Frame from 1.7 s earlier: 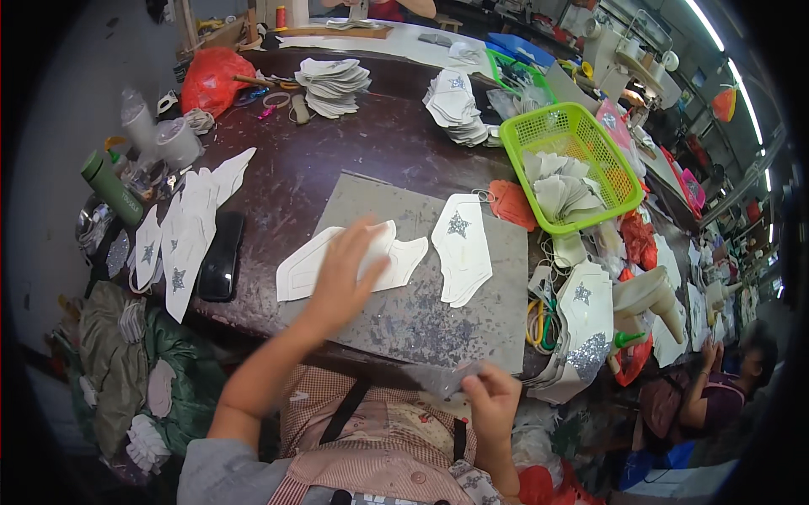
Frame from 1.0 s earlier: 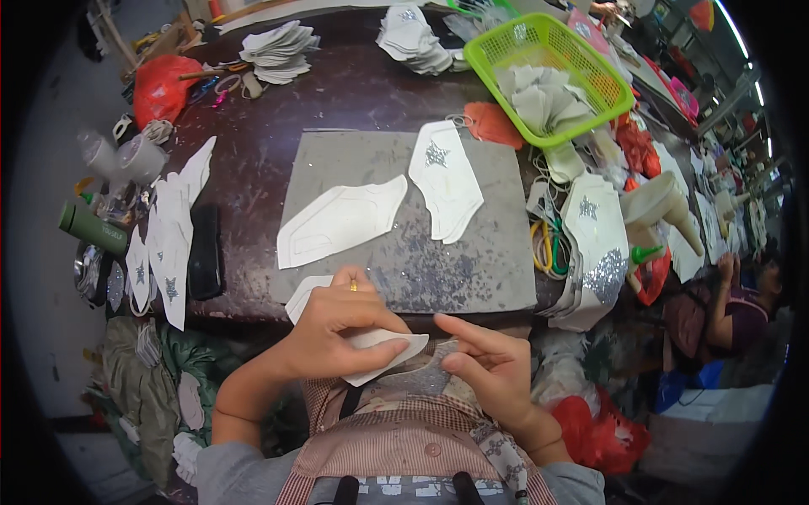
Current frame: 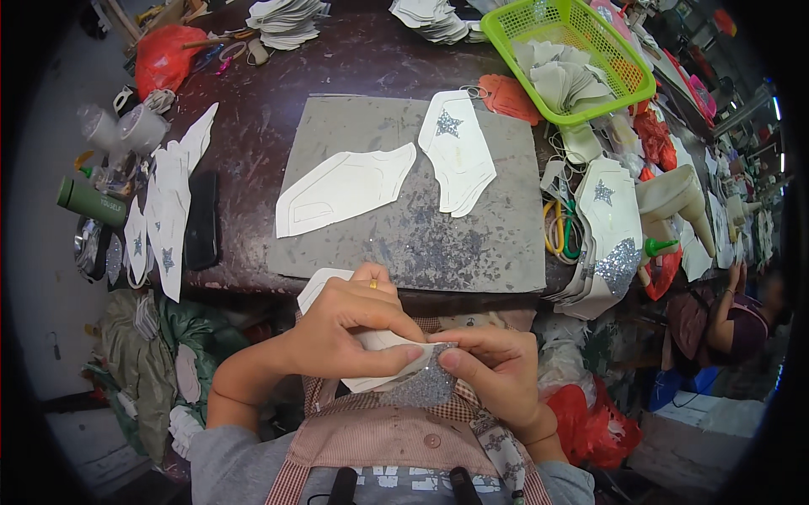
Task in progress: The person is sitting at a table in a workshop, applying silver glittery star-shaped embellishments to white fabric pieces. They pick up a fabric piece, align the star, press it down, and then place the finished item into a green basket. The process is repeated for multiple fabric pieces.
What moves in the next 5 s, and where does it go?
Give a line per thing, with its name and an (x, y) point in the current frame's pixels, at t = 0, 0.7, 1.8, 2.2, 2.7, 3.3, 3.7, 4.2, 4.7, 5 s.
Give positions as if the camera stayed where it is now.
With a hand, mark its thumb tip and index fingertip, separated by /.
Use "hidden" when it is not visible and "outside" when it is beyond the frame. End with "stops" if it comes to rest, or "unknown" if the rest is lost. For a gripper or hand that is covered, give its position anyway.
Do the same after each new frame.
silver glitter heel patch: (423, 381) (412, 342) (399, 402) (399, 400) (401, 399) (390, 395) (392, 398) (396, 399) (400, 405) (401, 405)
plain white fabric piece: (369, 338) (380, 278) (374, 321) (374, 318) (370, 316) (372, 313) (374, 314) (379, 314) (385, 320) (392, 320)
left hand: (415, 357)/(416, 350) (355, 331)/(345, 308) (394, 410)/(394, 401) (397, 409)/(395, 400) (391, 411)/(384, 401) (387, 400)/(389, 392) (384, 396)/(378, 399) (385, 389)/(390, 386) (390, 401)/(391, 380) (391, 402)/(388, 375)
right hand: (443, 360)/(431, 335) (445, 315)/(434, 307) (426, 396)/(422, 392) (408, 393)/(401, 379) (400, 374)/(399, 375) (397, 392)/(397, 380) (399, 394)/(398, 383) (407, 394)/(399, 379) (413, 403)/(403, 389) (417, 408)/(404, 384)

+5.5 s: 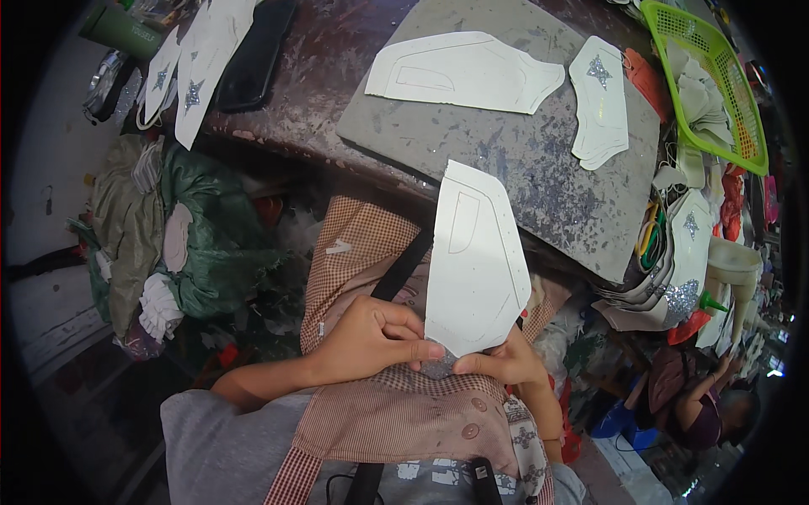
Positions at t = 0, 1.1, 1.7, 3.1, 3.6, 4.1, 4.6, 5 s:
silver glitter heel patch: (439, 365) (497, 347) (582, 381) (532, 397) (512, 346) (509, 360) (592, 365) (579, 374)
plain white fabric piece: (477, 259) (465, 218) (477, 351) (497, 303) hidden hidden hidden hidden
white fabric piece with silver star: (599, 101) (599, 101) (599, 101) (576, 229) (581, 262) (577, 269) (614, 269) (607, 291)
left hand: (438, 352)/(434, 342) (479, 319)/(485, 277) (504, 401)/(582, 241) (493, 371)/(500, 365) (471, 327)/(476, 284) (470, 344)/(469, 329) (544, 350)/(557, 319) (534, 363)/(548, 332)
right hand: (454, 369)/(450, 320) (506, 338)/(498, 302) (618, 277)/(618, 213) (547, 280)/(534, 265) (518, 302)/(519, 283) (520, 321)/(520, 301) (567, 370)/(582, 354) (555, 371)/(566, 363)

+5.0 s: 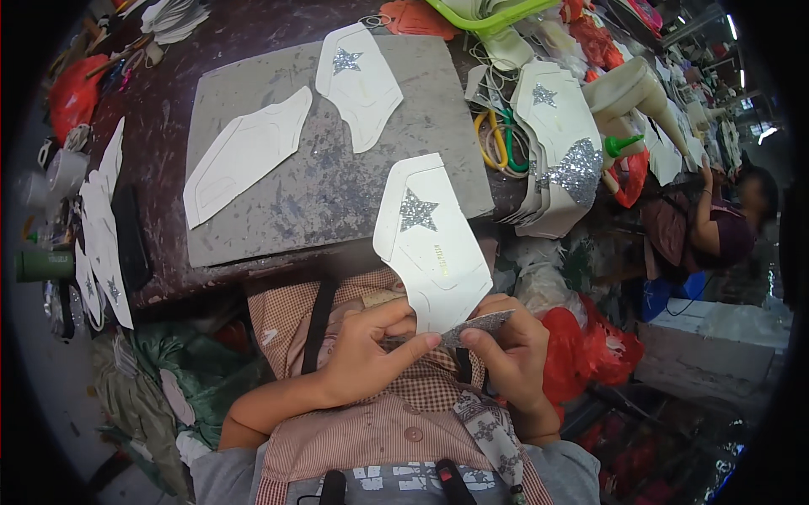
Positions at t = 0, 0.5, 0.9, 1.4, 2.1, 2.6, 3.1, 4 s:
silver glitter heel patch: (473, 328) (452, 335) (443, 340) (431, 347) (583, 163) stops
white fabric piece with silver star: (430, 242) (404, 247) (395, 258) (393, 253) (560, 114) (558, 107) stops
silver glitter heel patch: hidden hidden hidden hidden hidden hidden (354, 166) (356, 225)
left hand: (434, 340)/(435, 305) (426, 336)/(424, 295) (426, 337)/(414, 291) (425, 345)/(410, 282) (389, 201)/(343, 131) (338, 249)/(331, 209) (355, 219)/(356, 179) (346, 238)/(359, 224)
right hand: (463, 335)/(471, 321) (436, 344)/(445, 338) (429, 346)/(444, 328) (455, 304)/(438, 316) (594, 179)/(617, 173) (459, 84)/(478, 68) (395, 208)/(394, 182) (397, 213)/(383, 215)

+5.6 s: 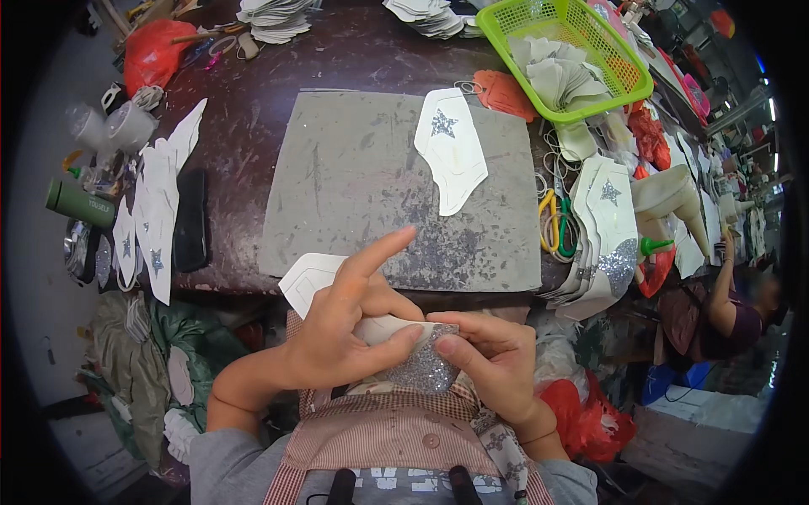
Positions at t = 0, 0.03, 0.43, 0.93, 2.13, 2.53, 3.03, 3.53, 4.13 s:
silver glitter heel patch: (423, 361) (424, 361) (397, 357) (388, 370) (397, 370) (405, 379) (415, 355) (379, 397) (450, 391)
plain white fabric piece: (344, 307) (344, 307) (341, 248) (383, 275) (398, 285) (402, 291) (358, 286) (307, 418) (397, 333)
white fabric piece with silver star: (450, 148) (450, 148) (450, 148) (450, 148) (450, 148) (450, 148) (450, 148) (450, 148) (511, 221)
left hand: (417, 332)/(402, 230) (418, 332)/(404, 230) (394, 320)/(394, 273) (388, 378)/(387, 369) (397, 362)/(396, 367) (397, 362)/(409, 347) (385, 352)/(392, 339) (378, 431)/(316, 328) (388, 397)/(405, 384)
right hand: (440, 345)/(432, 315) (440, 345)/(431, 316) (427, 332)/(413, 318) (418, 366)/(413, 352) (411, 363)/(401, 351) (421, 372)/(410, 357) (445, 352)/(438, 343) (485, 167)/(510, 145) (489, 260)/(480, 250)

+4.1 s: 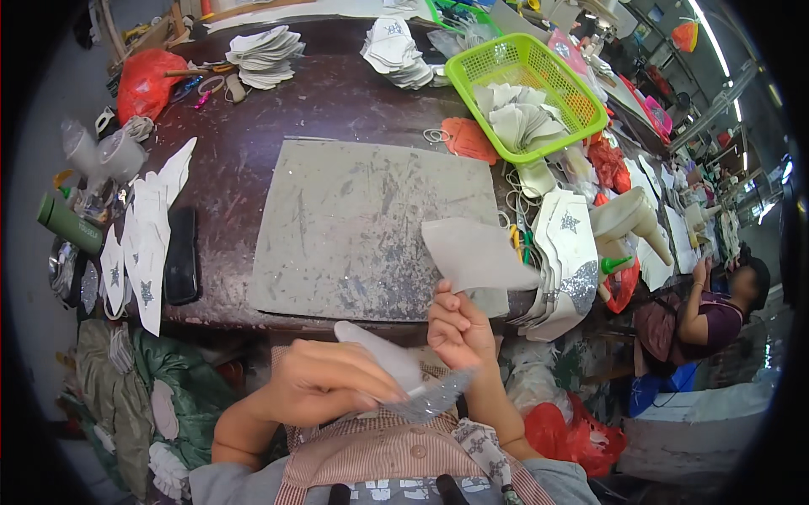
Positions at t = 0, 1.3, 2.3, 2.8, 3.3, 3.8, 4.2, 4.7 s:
silver glitter heel patch: (432, 398) (415, 405) (465, 361) (466, 382) (448, 387) (433, 397) (595, 304) (559, 282)
white fabric piece with silver star: (475, 255) (433, 324) (412, 306) (420, 322) (403, 327) (402, 324) (594, 219) (567, 230)
left hand: (379, 406)/(392, 394) (384, 401)/(386, 370) (422, 377)/(424, 353) (431, 397)/(431, 368) (433, 392)/(427, 358) (430, 391)/(424, 360) (596, 273)/(577, 244) (555, 241)/(537, 245)
right hand: (458, 291)/(450, 283) (413, 369)/(413, 348) (449, 380)/(449, 355) (454, 392)/(459, 376) (431, 403)/(432, 386) (437, 383)/(439, 378) (591, 329)/(600, 311) (556, 300)/(581, 282)

